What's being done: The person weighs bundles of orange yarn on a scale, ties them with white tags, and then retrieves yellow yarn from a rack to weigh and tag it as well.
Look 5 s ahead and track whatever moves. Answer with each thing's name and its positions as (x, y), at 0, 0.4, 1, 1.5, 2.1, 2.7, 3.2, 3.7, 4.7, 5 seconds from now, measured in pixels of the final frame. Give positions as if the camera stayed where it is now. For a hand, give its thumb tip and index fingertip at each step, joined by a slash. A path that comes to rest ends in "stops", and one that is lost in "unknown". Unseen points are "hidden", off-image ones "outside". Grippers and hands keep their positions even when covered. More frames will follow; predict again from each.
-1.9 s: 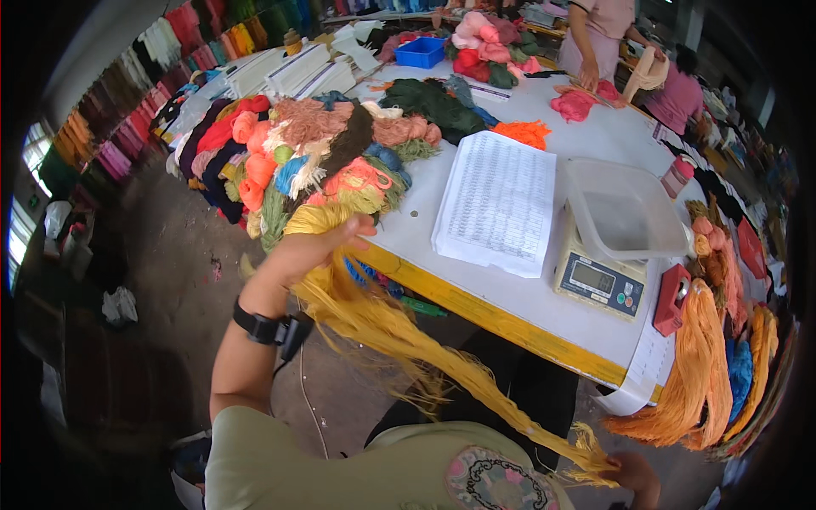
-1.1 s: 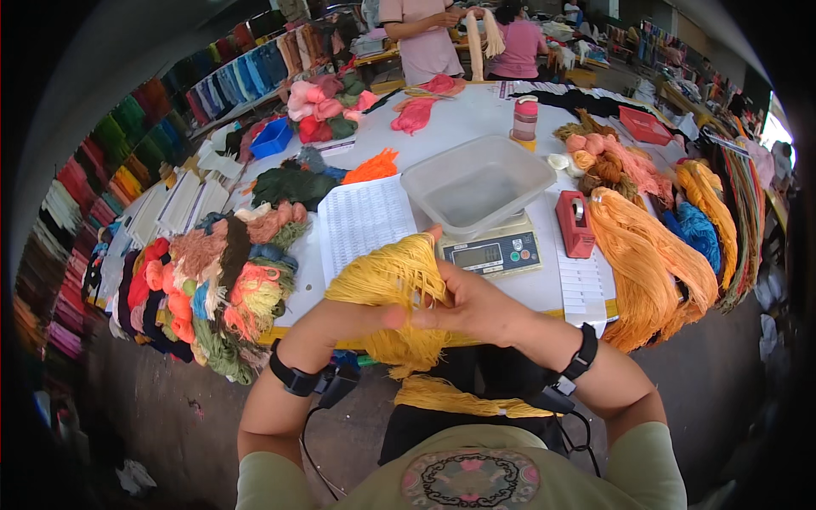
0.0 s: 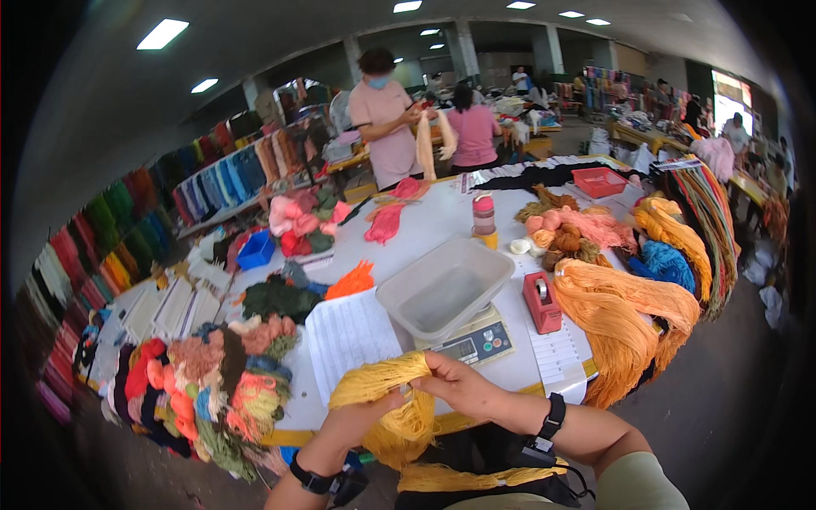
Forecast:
yellow yarn skein: (398, 382) (421, 400) (571, 419) (692, 345) (473, 183) (442, 304) (453, 303) (453, 303) (445, 309) (521, 297)
yellow yarn skein: (370, 385) (392, 402) (373, 442) (261, 430) (337, 423) (332, 430) (338, 419) (332, 419) (338, 428) (319, 423)
left hand: (404, 398)/(404, 377) (389, 415)/(405, 411) (150, 409)/(154, 412) (258, 407)/(269, 408) (355, 404)/(360, 407) (354, 403)/(360, 407) (357, 403)/(361, 407) (352, 407)/(352, 417) (359, 410)/(362, 412) (337, 408)/(349, 413)
right hand: (411, 380)/(401, 374) (429, 378)/(427, 392) (714, 338)/(714, 348) (706, 274)/(704, 285) outside (487, 329)/(481, 311) unknown

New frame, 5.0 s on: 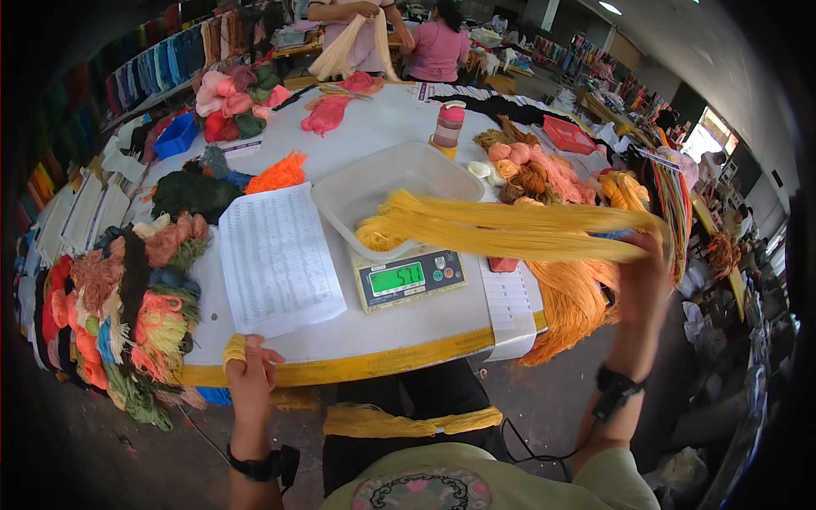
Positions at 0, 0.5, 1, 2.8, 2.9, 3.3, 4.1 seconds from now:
yellow yarn skein: (504, 229) (475, 339) (483, 337) (481, 381) (480, 379) (471, 376) (439, 383)
yellow yarn skein: (236, 357) (394, 342) (389, 338) (412, 377) (412, 377) (411, 368) (402, 373)
small white tag: hidden hidden hidden (497, 316) (497, 316) (495, 312) (455, 366)
left hand: (257, 337)/(271, 343) (416, 336)/(445, 308) (422, 336)/(435, 324) (461, 382)/(463, 345) (461, 383)/(462, 346) (455, 375)/(461, 345) (448, 379)/(449, 328)
right hand: (643, 240)/(633, 230) (425, 355)/(420, 342) (443, 344)/(440, 339) (504, 328)/(505, 316) (505, 325)/(506, 313) (503, 318)/(504, 309) (462, 364)/(454, 349)

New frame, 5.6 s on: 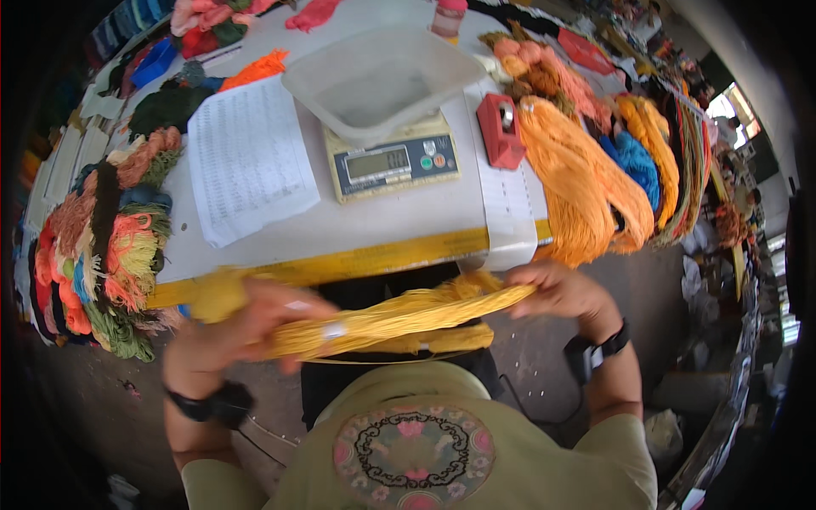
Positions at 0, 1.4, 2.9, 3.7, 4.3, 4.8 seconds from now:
yellow yarn skein: (421, 342) (421, 342) (421, 342) (421, 342) (389, 339) (459, 330)
yellow yarn skein: (395, 321) (376, 330) (376, 330) (376, 330) (380, 334) (468, 323)
yellow yarn skein: (223, 293) outside (390, 87) stops
small white tag: (334, 330) (413, 341) (413, 341) (413, 341) (472, 336) (525, 328)
left hand: (281, 309)/(327, 316) (258, 236)/(268, 239) (258, 240)/(262, 241) (254, 238)/(258, 239) (355, 354)/(356, 324) (435, 360)/(439, 335)

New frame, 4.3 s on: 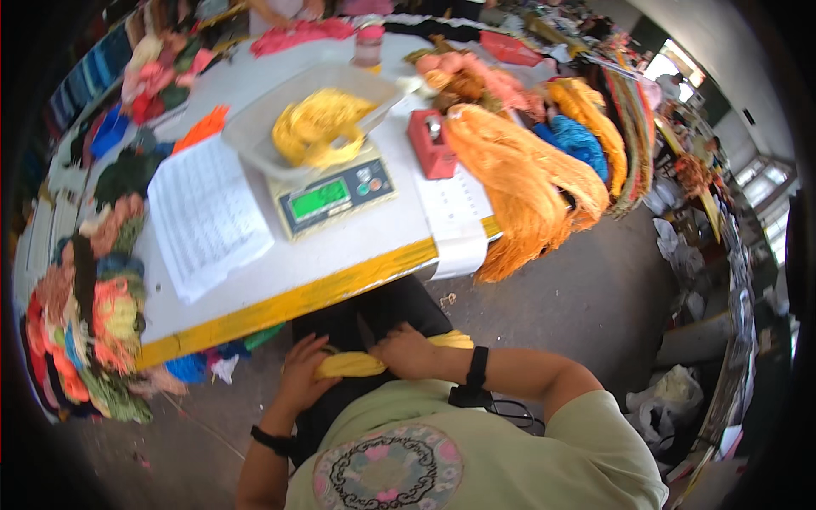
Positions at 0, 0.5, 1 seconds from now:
yellow yarn skein: (372, 365) (440, 345) (571, 161)
yellow yarn skein: (362, 361) (436, 331) (548, 153)
small white tag: (440, 342) (490, 323) hidden
left hand: (340, 384)/(335, 355) (410, 372)/(410, 348) (530, 251)/(526, 235)
right hand: (390, 362)/(381, 351) (496, 361)/(478, 342) (611, 49)/(603, 41)

